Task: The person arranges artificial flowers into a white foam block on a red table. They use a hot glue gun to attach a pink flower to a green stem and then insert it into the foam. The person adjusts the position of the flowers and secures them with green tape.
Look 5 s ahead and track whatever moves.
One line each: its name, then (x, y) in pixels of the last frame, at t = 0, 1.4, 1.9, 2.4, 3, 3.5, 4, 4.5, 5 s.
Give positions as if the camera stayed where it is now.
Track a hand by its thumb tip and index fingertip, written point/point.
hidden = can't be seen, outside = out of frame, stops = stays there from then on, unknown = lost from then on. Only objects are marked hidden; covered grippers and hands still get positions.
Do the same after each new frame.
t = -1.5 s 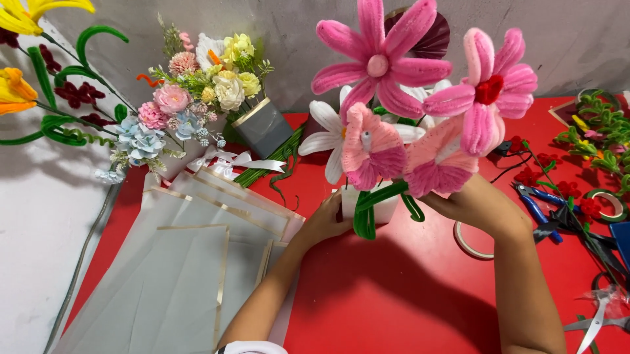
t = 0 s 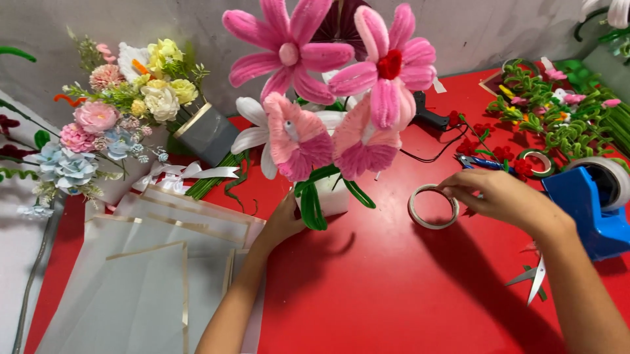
green leafy pipe-cleaner stem: hidden hidden (562, 67) (461, 79) (440, 149) (435, 164) (440, 154) (435, 137) (584, 69)

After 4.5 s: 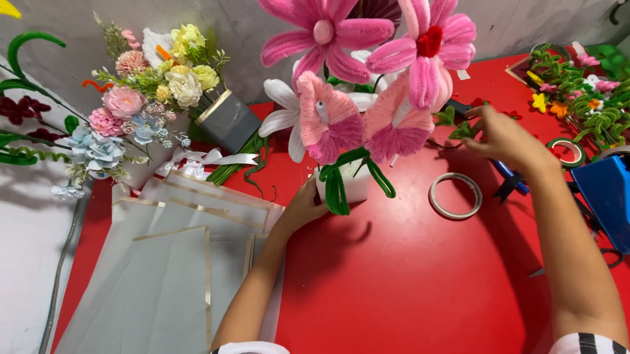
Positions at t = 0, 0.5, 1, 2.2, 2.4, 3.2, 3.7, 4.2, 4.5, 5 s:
white foam block with pink flower arrangement: (344, 183) (341, 185) (344, 181) (341, 184) (342, 184) (343, 184) (344, 184) (342, 183) (342, 184) (325, 173)
green leafy pipe-cleaner stem: (459, 126) (623, 54) (612, 65) hidden hidden outside outside (602, 130) (543, 139) (521, 41)
left hand: (336, 202)/(331, 175) (334, 205)/(329, 176) (336, 204)/(331, 178) (336, 205)/(330, 176) (333, 204)/(330, 176) (336, 204)/(333, 175) (335, 203)/(331, 176) (334, 203)/(330, 177) (334, 203)/(329, 176) (320, 191)/(313, 161)
right hand: (467, 142)/(472, 115) (612, 45)/(627, 23) outside/(619, 42) (545, 88)/(512, 110) (580, 66)/(544, 84) (605, 72)/(591, 83) (578, 99)/(576, 97) (529, 133)/(517, 115) (484, 152)/(472, 140) (449, 147)/(431, 148)

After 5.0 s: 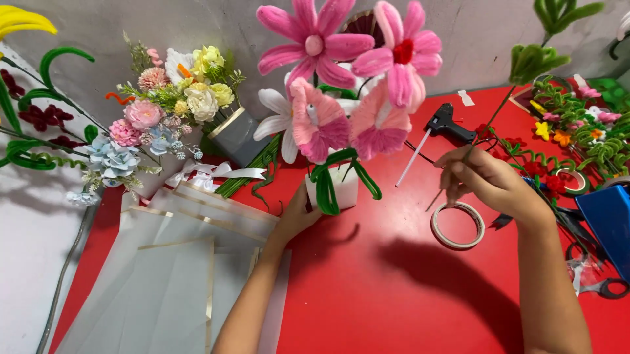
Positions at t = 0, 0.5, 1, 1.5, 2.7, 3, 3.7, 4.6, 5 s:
white foam block with pink flower arrangement: (334, 189) (335, 188) (338, 195) stops
green leafy pipe-cleaner stem: (527, 71) (502, 73) (478, 95) (472, 99) (475, 94) (467, 89) (458, 95) (450, 101) (446, 104)
left hand: (329, 206)/(322, 176) (331, 205)/(324, 177) (331, 216)/(321, 182) (333, 216)/(325, 186) stops
right hand: (457, 167)/(440, 168) (412, 144)/(406, 152) (395, 157)/(399, 166) (394, 164)/(397, 172) (397, 171)/(396, 175) (391, 171)/(391, 174) (387, 171)/(386, 175) (380, 168)/(379, 170) (379, 169)/(379, 171)

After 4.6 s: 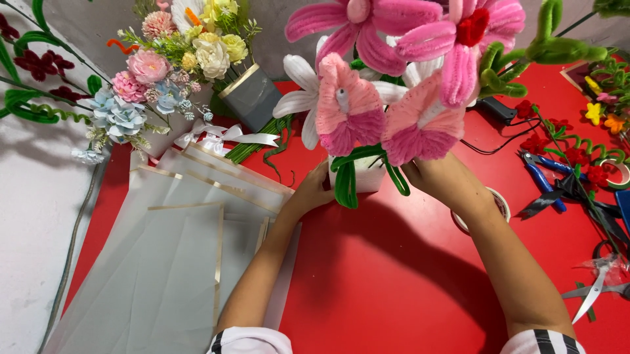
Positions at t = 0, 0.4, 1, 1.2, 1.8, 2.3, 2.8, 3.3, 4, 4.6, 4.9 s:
green leafy pipe-cleaner stem: (504, 71) (498, 75) (522, 70) (535, 65) (556, 63) (525, 63) (513, 66) (514, 81) (513, 75) (509, 88) (513, 96)
right hand: (407, 145)/(406, 148) (406, 146)/(405, 149) (410, 147)/(410, 150) (412, 152)/(413, 154) (414, 153)/(414, 155) (410, 153)/(415, 157) (399, 154)/(404, 161) (391, 154)/(398, 163) (384, 160)/(388, 161) (405, 158)/(396, 153) (407, 158)/(401, 155)

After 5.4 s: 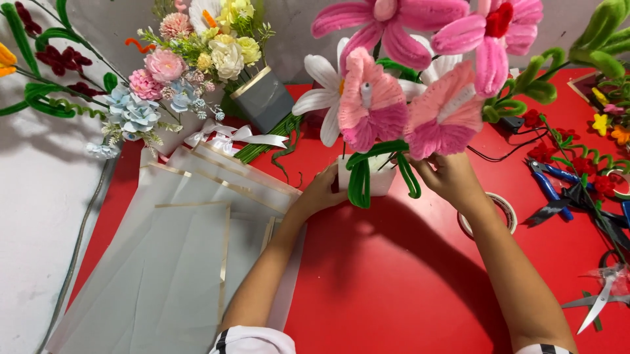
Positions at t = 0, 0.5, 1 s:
green leafy pipe-cleaner stem: (529, 83) (521, 78) (506, 75)
right hand: (405, 151)/(410, 158) (405, 154)/(405, 155) (392, 157)/(394, 156)

